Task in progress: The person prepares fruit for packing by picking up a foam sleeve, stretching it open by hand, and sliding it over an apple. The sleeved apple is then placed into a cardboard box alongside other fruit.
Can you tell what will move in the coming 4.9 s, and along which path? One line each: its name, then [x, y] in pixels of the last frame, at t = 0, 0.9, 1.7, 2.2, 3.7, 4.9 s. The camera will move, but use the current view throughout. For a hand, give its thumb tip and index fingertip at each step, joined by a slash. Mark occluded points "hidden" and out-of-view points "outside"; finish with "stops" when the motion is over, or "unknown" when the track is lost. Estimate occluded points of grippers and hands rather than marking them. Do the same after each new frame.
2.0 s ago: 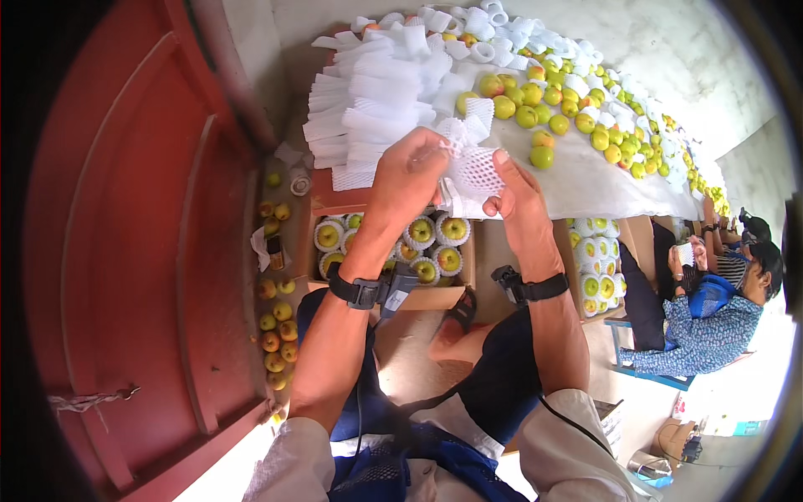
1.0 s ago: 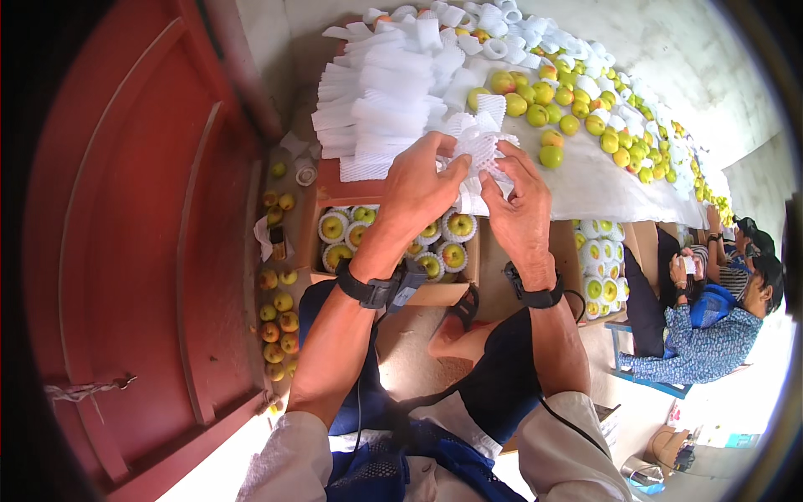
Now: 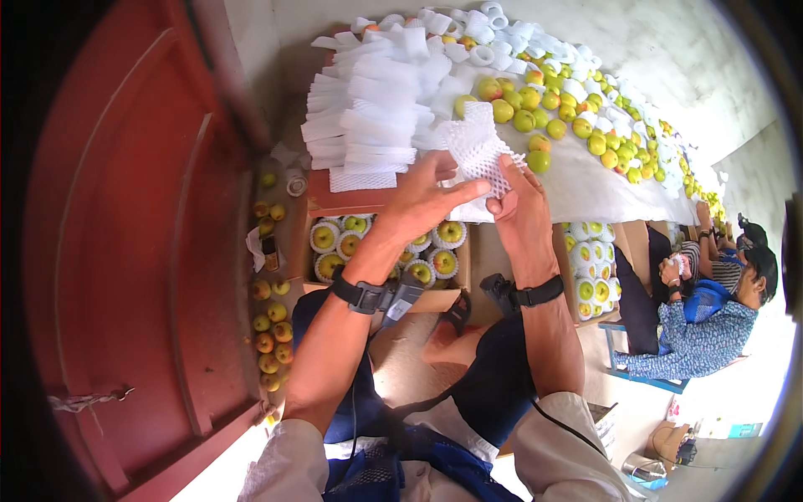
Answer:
white foam net sleeve: [487, 164] [470, 167] [449, 168] [448, 166] [452, 181] hidden
left hand: [483, 181]/[461, 164] [467, 162]/[470, 159] [427, 145]/[436, 146] [431, 144]/[441, 137] [481, 177]/[480, 176] [482, 168]/[466, 167]
right hand: [510, 159]/[504, 155] [481, 172]/[495, 162] [466, 189]/[463, 164] [474, 171]/[458, 163] [420, 217]/[424, 212] [434, 200]/[441, 190]

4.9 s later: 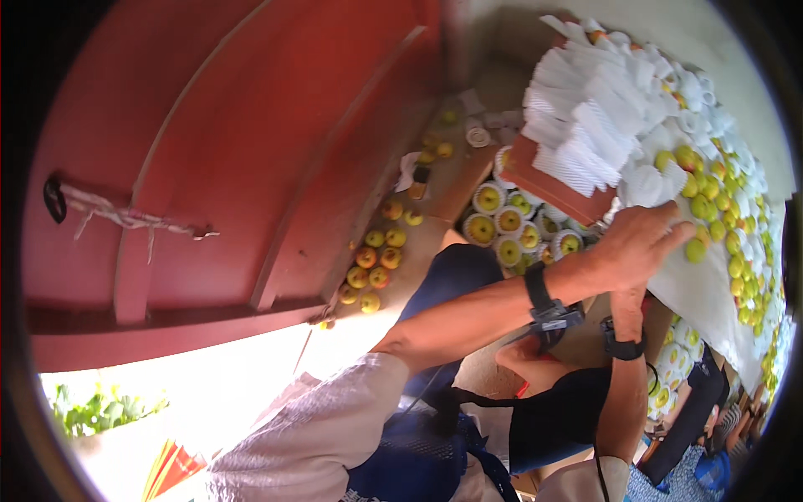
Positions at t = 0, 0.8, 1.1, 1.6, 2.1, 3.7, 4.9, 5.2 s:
white foam net sleeve: hidden hidden hidden hidden hidden hidden [621, 198] [592, 178]
left hand: [683, 238]/[669, 227] [666, 188]/[656, 227] [665, 187]/[657, 223] [674, 197]/[662, 231] [669, 201]/[667, 229] [668, 226]/[673, 199] [655, 192]/[646, 194] [621, 142]/[618, 150]
right hand: [611, 230]/[618, 225] [631, 210]/[634, 207] [639, 204]/[640, 200] [652, 194]/[647, 190] [658, 188]/[650, 184] [667, 178]/[671, 178] [592, 216]/[589, 209] [583, 233]/[587, 227]

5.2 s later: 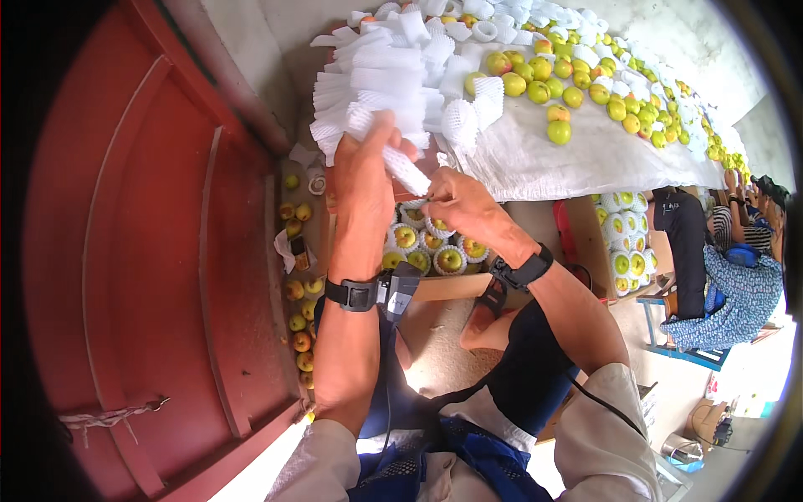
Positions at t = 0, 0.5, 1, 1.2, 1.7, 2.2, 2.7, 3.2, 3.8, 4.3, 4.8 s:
white foam net sleeve: [394, 161] [392, 165] [391, 166] [399, 137] [421, 135] [419, 135] [425, 140] [425, 138] [416, 141] [418, 147] [407, 141]
white foam net sleeve: [460, 122] [465, 123] [471, 117] [464, 119] [470, 128] [469, 134] [469, 139] [473, 155] [487, 147] [475, 147] [466, 126]
left hand: [387, 114]/[393, 121] [389, 116]/[392, 123] [406, 123]/[404, 123] [431, 130]/[426, 126] [458, 149]/[446, 140] [445, 141]/[435, 138] [433, 146]/[425, 128] [439, 146]/[426, 129] [447, 135]/[438, 135] [459, 151]/[450, 155] [442, 138]/[440, 135]
right hand: [427, 208]/[430, 199] [475, 124]/[485, 137] [483, 132]/[481, 126] [479, 138]/[470, 125] [467, 143]/[464, 128] [480, 135]/[499, 136] [498, 124]/[491, 133] [487, 144]/[491, 136] [513, 138]/[504, 125] [507, 139]/[498, 124] [481, 145]/[461, 134]

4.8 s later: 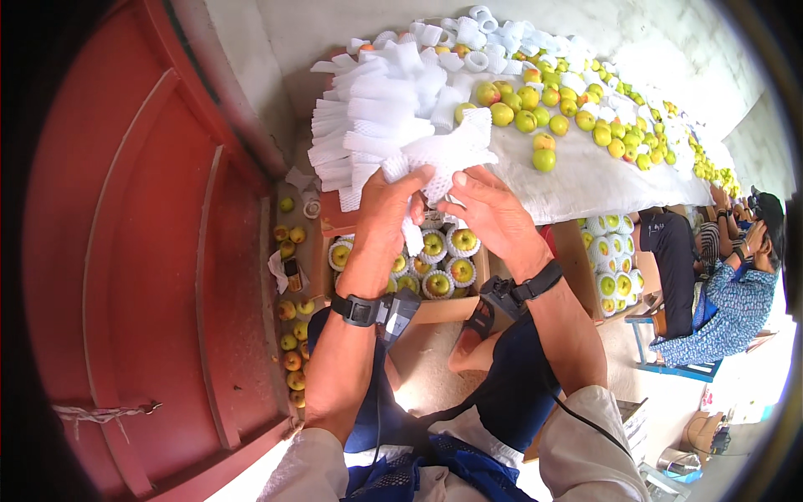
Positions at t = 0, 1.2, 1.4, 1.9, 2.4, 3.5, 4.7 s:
white foam net sleeve: [397, 171] [410, 174] [417, 181] [431, 197] [422, 180] [413, 168] hidden
white foam net sleeve: [450, 157] [467, 176] [473, 185] [480, 192] [468, 163] [440, 200] [432, 185]
left hand: [428, 168]/[427, 165] [438, 178]/[438, 166] [436, 195]/[447, 184] [466, 210]/[453, 210] [455, 183]/[450, 180] [438, 160]/[443, 160] [435, 161]/[440, 160]
right hand: [464, 174]/[447, 164] [493, 169]/[490, 154] [500, 176]/[508, 172] [497, 173]/[488, 174] [479, 158]/[465, 150] [442, 197]/[441, 151] [425, 225]/[424, 225]

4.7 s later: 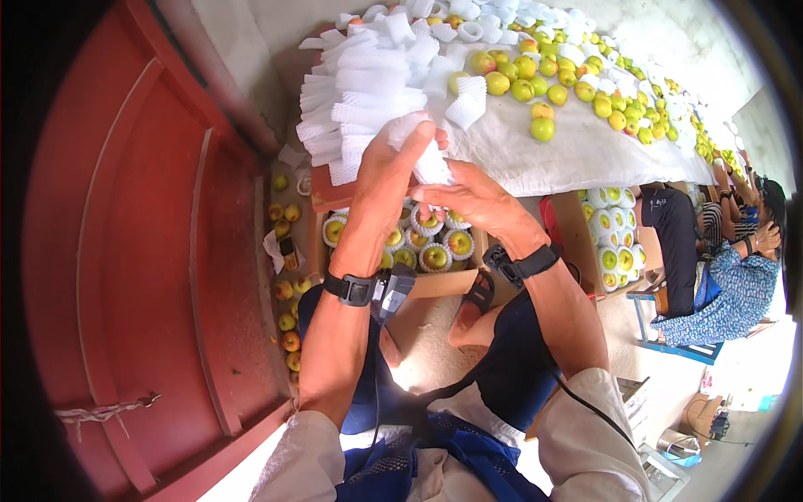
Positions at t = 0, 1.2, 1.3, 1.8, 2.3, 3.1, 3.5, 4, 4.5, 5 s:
white foam net sleeve: [424, 153] [400, 178] [394, 182] [399, 195] [413, 184] [405, 196] [406, 168] [434, 146] [358, 137] [369, 141]
left hand: [426, 127]/[432, 127] [341, 114]/[372, 154] [332, 116]/[365, 154] [342, 118]/[363, 161] [353, 115]/[370, 161] [354, 122]/[364, 167] [341, 116]/[398, 139] [448, 151]/[453, 147] [367, 110]/[374, 111] [383, 121]/[380, 115]
right hand: [417, 194]/[417, 195] [416, 197]/[425, 202] [411, 205]/[419, 212] [412, 218]/[415, 219] [428, 187]/[430, 188] [402, 219]/[408, 222] [404, 213]/[413, 216] [414, 198]/[426, 205] [483, 123]/[479, 128] [470, 106]/[473, 118]

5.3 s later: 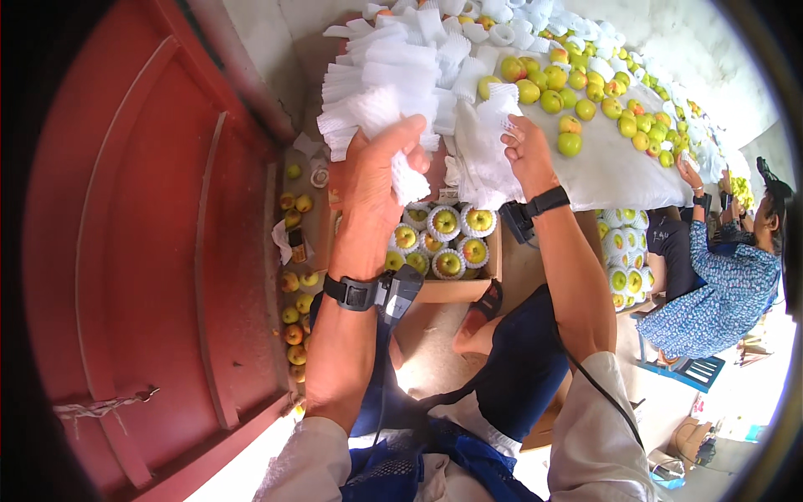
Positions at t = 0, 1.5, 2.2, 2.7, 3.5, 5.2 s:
white foam net sleeve: [391, 142] [442, 141] [409, 126] [443, 134] [421, 137] [424, 138]
white foam net sleeve: [491, 123] [498, 171] [481, 161] [520, 146] [513, 158] [495, 162]
left hand: [415, 122]/[407, 122] [465, 158]/[452, 138] [430, 134]/[407, 115] [477, 151]/[455, 128] [451, 143]/[440, 115] [459, 135]/[450, 122]
right hand: [513, 117]/[508, 118] [494, 151]/[499, 151] [471, 166]/[480, 145] [504, 149]/[512, 134] [492, 156]/[504, 119] [484, 169]/[494, 144]

